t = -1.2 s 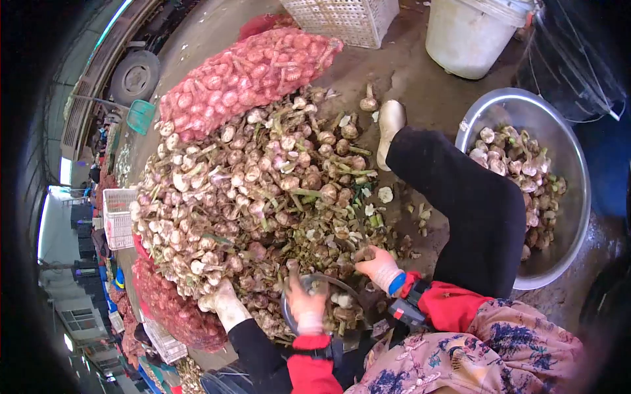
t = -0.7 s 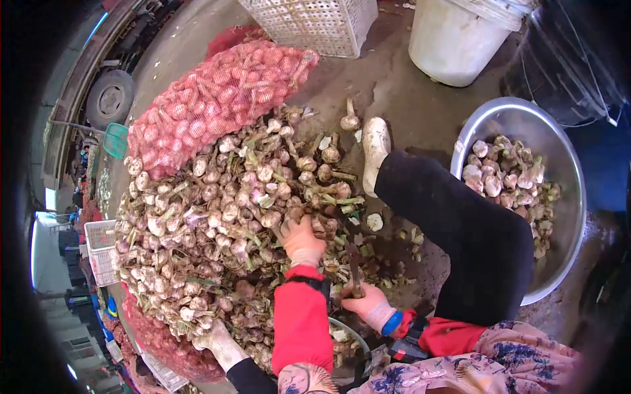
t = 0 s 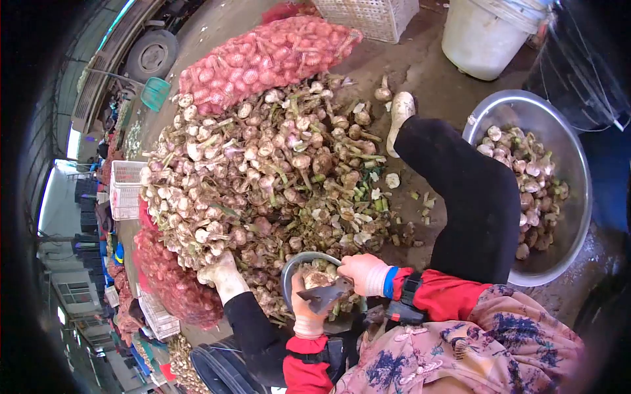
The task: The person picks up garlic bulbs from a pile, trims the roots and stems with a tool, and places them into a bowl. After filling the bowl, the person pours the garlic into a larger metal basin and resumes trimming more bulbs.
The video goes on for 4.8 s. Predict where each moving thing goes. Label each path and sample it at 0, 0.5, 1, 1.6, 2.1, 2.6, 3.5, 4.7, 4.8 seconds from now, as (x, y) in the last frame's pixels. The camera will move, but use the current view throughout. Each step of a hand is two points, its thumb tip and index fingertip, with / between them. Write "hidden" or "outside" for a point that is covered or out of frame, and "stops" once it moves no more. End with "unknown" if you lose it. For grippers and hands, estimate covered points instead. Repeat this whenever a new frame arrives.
garlic trimming knife: (326, 293) (352, 245) (362, 262) (357, 223) (348, 236) (329, 291) (364, 260) (343, 223) (340, 262)
garlic bulb with stem: (317, 281) (305, 293) (295, 283) hidden hidden hidden hidden hidden hidden
garlic bulb with stem: hidden hidden hidden (300, 160) (313, 216) (319, 275) (288, 273) hidden hidden
garlic bulb with stem: hidden hidden hidden hidden hidden hidden hidden (317, 240) (317, 258)
left hand: (333, 286)/(311, 265) (325, 302)/(297, 279) (295, 298)/(293, 270) (302, 170)/(292, 172) (323, 220)/(304, 202) (340, 290)/(316, 270) (297, 286)/(295, 267) (330, 261)/(312, 233) (330, 268)/(310, 245)
right hand: (354, 285)/(344, 277) (359, 254)/(354, 247) (366, 271)/(361, 265) (349, 248)/(353, 237) (345, 246)/(345, 238) (356, 282)/(349, 274) (365, 267)/(363, 260) (335, 259)/(330, 250) (337, 279)/(328, 269)

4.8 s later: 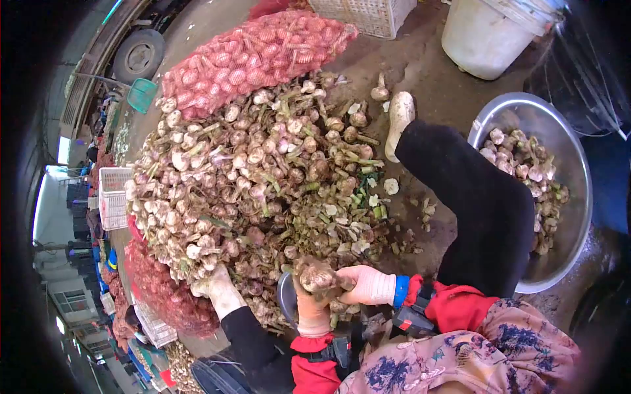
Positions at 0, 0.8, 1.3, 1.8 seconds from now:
garlic bulb with stem: (317, 278) (330, 313) (277, 307) (289, 298)
left hand: (331, 288)/(309, 263) (357, 317)/(320, 298) (276, 310)/(287, 297) (277, 301)/(289, 281)
right hand: (339, 301)/(329, 290) (369, 290)/(364, 284) (350, 301)/(343, 292) (350, 298)/(339, 286)

